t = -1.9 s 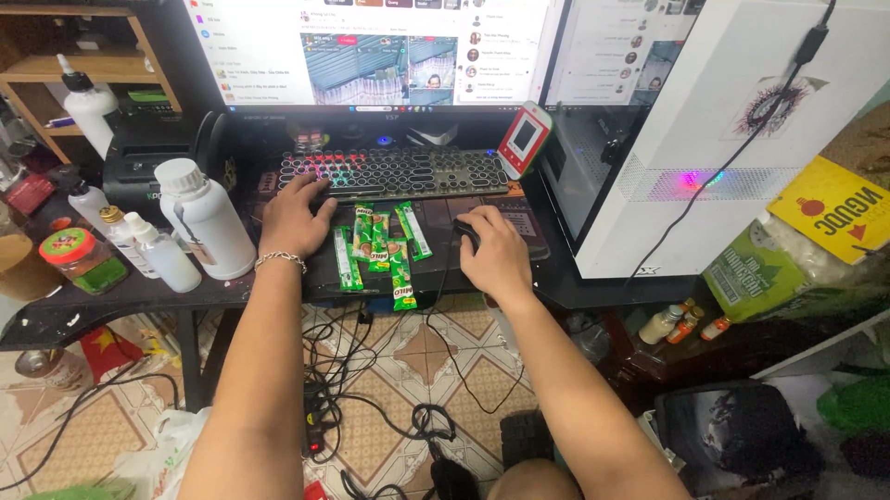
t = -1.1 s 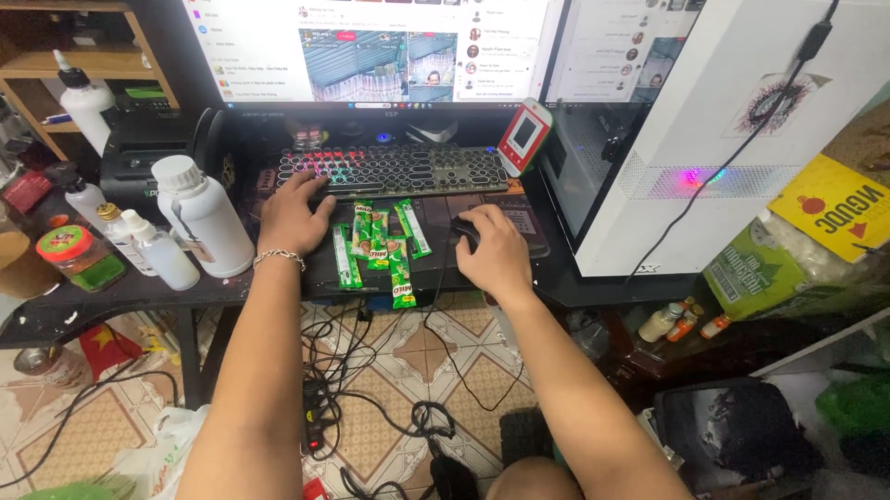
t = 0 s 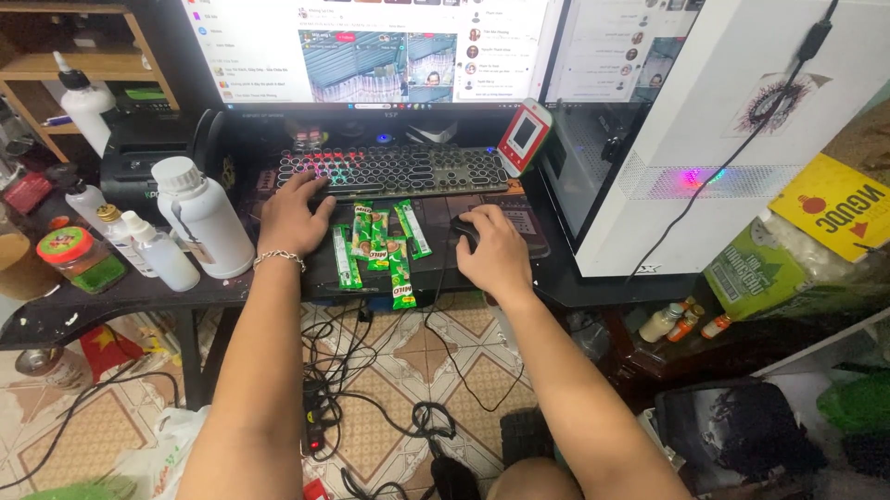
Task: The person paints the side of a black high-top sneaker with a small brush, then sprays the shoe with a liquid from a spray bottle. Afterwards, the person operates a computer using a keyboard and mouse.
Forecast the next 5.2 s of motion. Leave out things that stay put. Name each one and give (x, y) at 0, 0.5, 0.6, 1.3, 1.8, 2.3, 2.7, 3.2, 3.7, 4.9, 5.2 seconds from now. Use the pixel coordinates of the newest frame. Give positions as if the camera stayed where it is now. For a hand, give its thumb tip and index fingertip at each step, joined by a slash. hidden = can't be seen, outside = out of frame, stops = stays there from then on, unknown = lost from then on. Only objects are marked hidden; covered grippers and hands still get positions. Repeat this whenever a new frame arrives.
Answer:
left hand: (331, 197)/(325, 180) (331, 197)/(325, 179) (331, 197)/(325, 179) (333, 198)/(327, 180) (333, 198)/(326, 180) (332, 198)/(326, 180) (333, 197)/(326, 180) (332, 197)/(326, 180) (330, 197)/(316, 177) (324, 194)/(299, 174) (321, 193)/(299, 174)

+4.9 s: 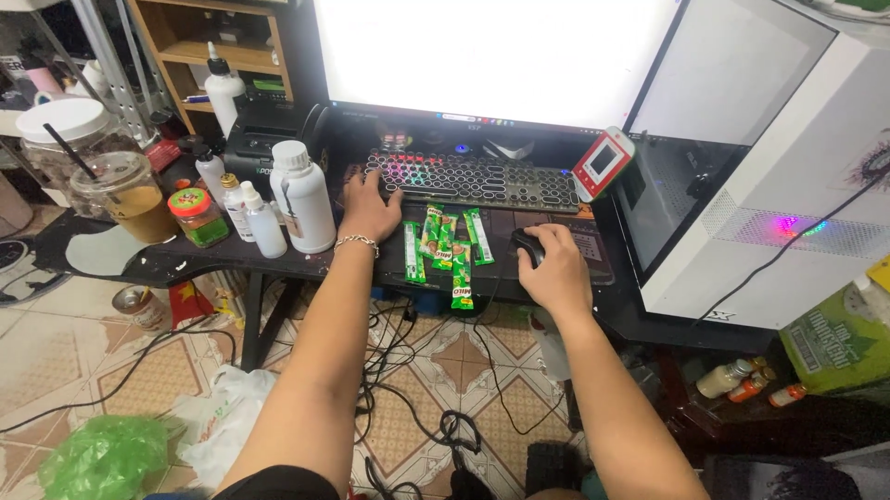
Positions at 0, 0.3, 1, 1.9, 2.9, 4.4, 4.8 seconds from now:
left hand: (398, 192)/(378, 171) (395, 191)/(379, 171) (398, 189)/(381, 174) (408, 196)/(414, 185) stops

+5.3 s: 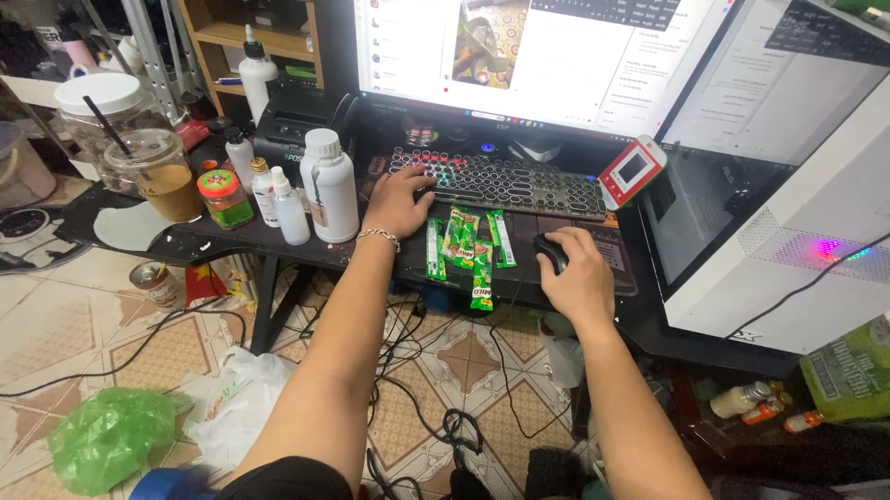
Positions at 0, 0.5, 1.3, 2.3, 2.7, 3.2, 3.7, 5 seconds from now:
black wired computer mouse: (551, 253) (552, 254) (555, 256) (554, 259) (541, 257) (570, 269) (570, 269) (562, 266)
left hand: (431, 193)/(436, 181) (432, 194)/(436, 182) (431, 193)/(435, 182) (431, 191)/(435, 184) (433, 191)/(434, 182) (447, 189)/(455, 179) (436, 183)/(433, 171) (434, 182)/(432, 169)
right hand: (542, 256)/(547, 239) (543, 257)/(545, 240) (547, 259)/(547, 242) (545, 265)/(548, 246) (525, 239)/(524, 229) (470, 187)/(479, 176) (471, 188)/(480, 178) (547, 274)/(553, 243)

